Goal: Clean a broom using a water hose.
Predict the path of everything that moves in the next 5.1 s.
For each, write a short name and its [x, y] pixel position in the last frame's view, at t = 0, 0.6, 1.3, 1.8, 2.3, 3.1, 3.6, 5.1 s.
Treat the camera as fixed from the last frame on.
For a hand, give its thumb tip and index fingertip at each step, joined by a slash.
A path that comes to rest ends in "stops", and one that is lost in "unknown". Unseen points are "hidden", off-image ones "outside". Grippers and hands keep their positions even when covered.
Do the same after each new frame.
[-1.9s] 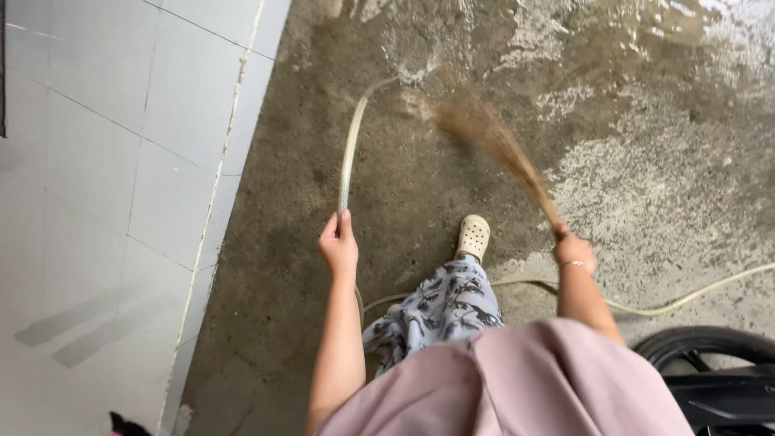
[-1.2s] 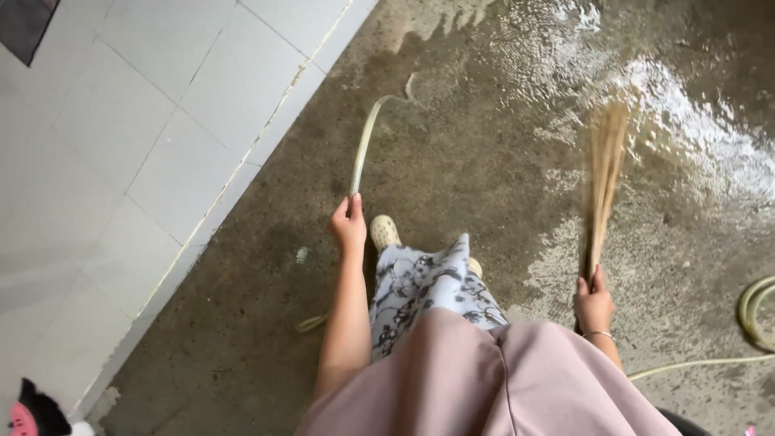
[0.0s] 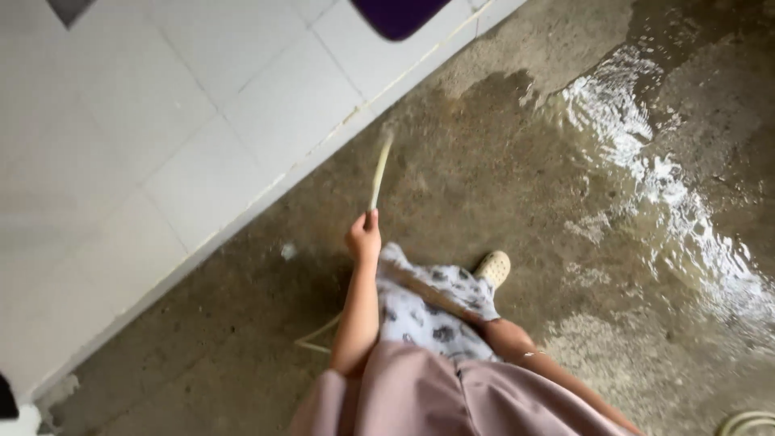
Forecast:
pale green water hose: [378, 182] [349, 216] [359, 225] [359, 229] [384, 238] [479, 259] [485, 267] [491, 297]
brown stick broom: [438, 298] [513, 201] [435, 241] [624, 266] [510, 293] [466, 376] stops
left hand: [375, 208]/[370, 212] [345, 261]/[345, 259] [355, 267]/[355, 264] [356, 273]/[361, 273] [383, 274]/[391, 280] [454, 306]/[455, 297] [451, 320]/[456, 311] [453, 321]/[463, 314]
right hand: [475, 325]/[461, 313] [547, 254]/[553, 268] [477, 328]/[482, 312] [581, 318]/[593, 307] [498, 335]/[496, 326] [496, 228]/[504, 220] [503, 232]/[512, 205] [537, 245]/[544, 228]

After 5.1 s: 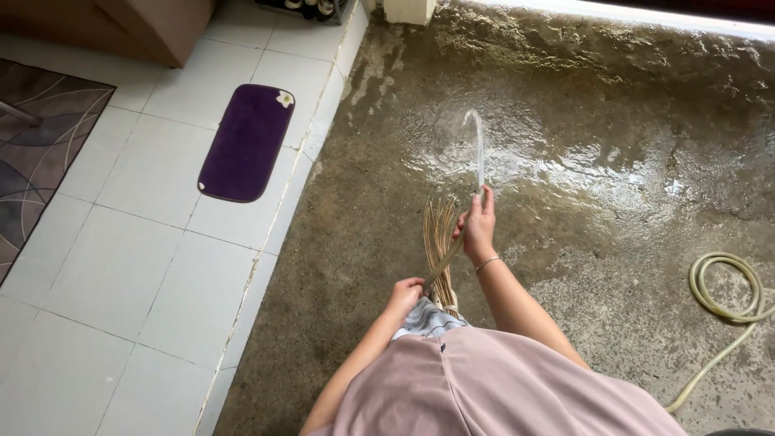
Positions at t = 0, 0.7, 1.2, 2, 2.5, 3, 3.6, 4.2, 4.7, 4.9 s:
pale green water hose: [449, 254] [457, 260] [460, 246] [431, 218] [388, 203] [340, 202] [320, 187] [323, 110] [333, 98] [326, 83]
brown stick broom: [440, 260] [440, 260] [440, 260] [440, 260] [403, 260] [423, 242] [392, 169] [349, 68] [418, 17] [447, 1]
left hand: [422, 287]/[430, 280] [428, 283]/[438, 278] [431, 276]/[436, 270] [413, 247]/[410, 242] [381, 225]/[379, 224] [339, 222]/[336, 222] [321, 203]/[320, 205] [320, 131]/[318, 134] [326, 122]/[323, 125] [322, 110]/[319, 112]
right hand: [475, 195]/[478, 183] [498, 204]/[499, 199] [503, 194]/[507, 191] [446, 248]/[475, 237] [444, 278]/[447, 281] [453, 269]/[458, 266] [440, 253]/[445, 249] [431, 203]/[432, 199] [455, 159]/[458, 148] [472, 153]/[483, 136]

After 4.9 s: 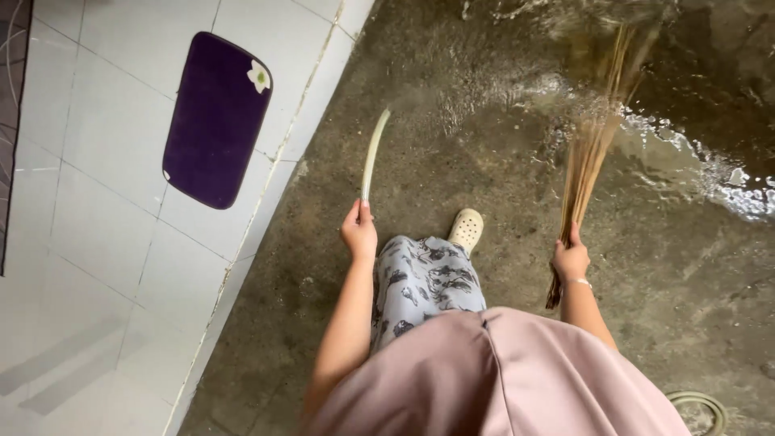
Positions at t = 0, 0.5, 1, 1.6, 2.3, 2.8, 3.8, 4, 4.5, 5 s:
pale green water hose: [369, 160] [359, 153] [378, 164] [373, 161] [373, 152] [365, 155] [470, 134] [490, 139] [498, 149] [490, 156]
brown stick broom: [584, 176] [438, 196] [568, 251] [532, 217] [463, 161] [402, 194] [561, 248] [584, 300] [535, 246] [507, 219]
left hand: [365, 201]/[361, 196] [353, 192]/[350, 188] [368, 198]/[363, 193] [360, 197]/[360, 191] [362, 192]/[362, 186] [351, 193]/[349, 188] [442, 169]/[441, 162] [460, 169]/[459, 161] [461, 174]/[463, 169] [451, 177]/[453, 172]
right hand: [557, 240]/[575, 218] [492, 283]/[483, 268] [532, 331]/[551, 309] [505, 273]/[522, 260] [460, 227]/[471, 210] [396, 265]/[405, 244] [492, 322]/[519, 309] [491, 343]/[528, 341] [459, 266]/[456, 265] [440, 271]/[472, 247]

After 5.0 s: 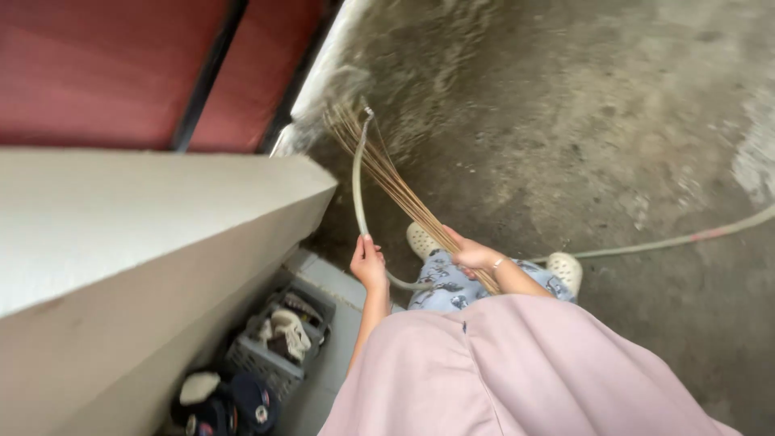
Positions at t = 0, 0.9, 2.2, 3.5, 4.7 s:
pale green water hose: [357, 194] [661, 232] [368, 175] [462, 153] [757, 295]
brown stick broom: [406, 200] outside [658, 277] [696, 299] outside
left hand: [367, 233]/[366, 228] [640, 247]/[627, 240] [382, 191]/[389, 189] [469, 183]/[473, 182] [709, 302]/[709, 311]
right hand: [455, 263]/[442, 223] [657, 366]/[675, 362] [599, 330]/[607, 307] [606, 333]/[617, 307] [685, 325]/[698, 325]

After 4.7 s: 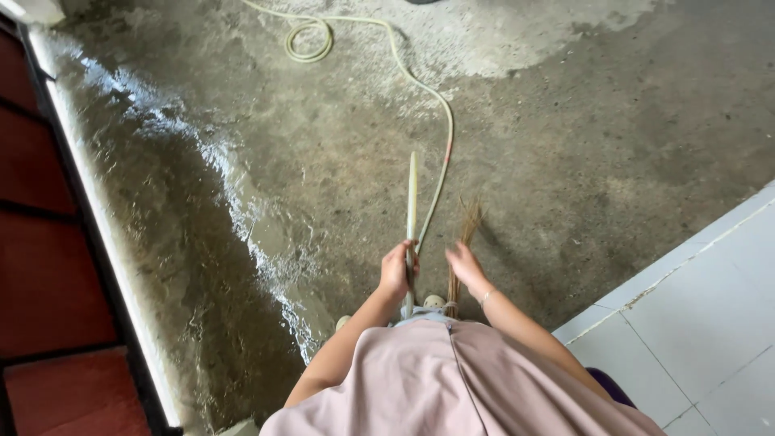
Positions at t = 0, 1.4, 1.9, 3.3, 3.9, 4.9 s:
pale green water hose: [412, 212] [377, 186] [389, 173] [395, 180] [387, 149] [367, 163]
left hand: [407, 241]/[418, 241] [356, 136]/[360, 135] [367, 165]/[391, 159] [390, 183]/[410, 192] [386, 157]/[408, 166] [366, 174]/[383, 176]
right hand: [446, 250]/[456, 238] [380, 200]/[373, 177] [380, 160]/[379, 126] [370, 122]/[367, 115] [364, 85]/[364, 85] [336, 109]/[336, 108]

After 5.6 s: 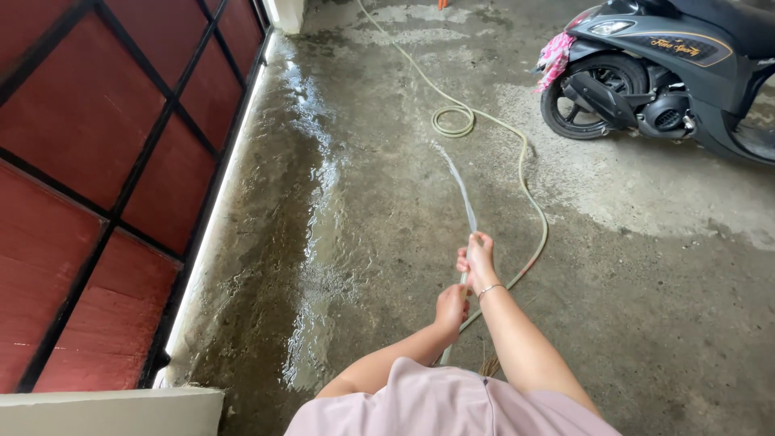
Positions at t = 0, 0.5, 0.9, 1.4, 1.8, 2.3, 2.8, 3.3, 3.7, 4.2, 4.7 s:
pale green water hose: [465, 275] [458, 239] [465, 261] [464, 244] [459, 251] [457, 247] [460, 247] [461, 248] [462, 241] [462, 230] [455, 244]
left hand: [461, 284]/[471, 292] [455, 247]/[464, 253] [463, 267]/[470, 276] [462, 254]/[472, 260] [457, 262]/[468, 268] [455, 256]/[465, 263] [458, 257]/[468, 263] [459, 258]/[469, 265] [460, 252]/[471, 257] [460, 239]/[470, 246] [453, 254]/[463, 261]
right hand: [472, 233]/[474, 233] [477, 179]/[476, 173] [478, 213]/[479, 215] [478, 183]/[478, 178] [468, 194]/[466, 192] [464, 186]/[463, 182] [470, 187]/[469, 184] [470, 191]/[468, 189] [472, 182]/[471, 178] [473, 166]/[472, 163] [455, 188]/[455, 188]

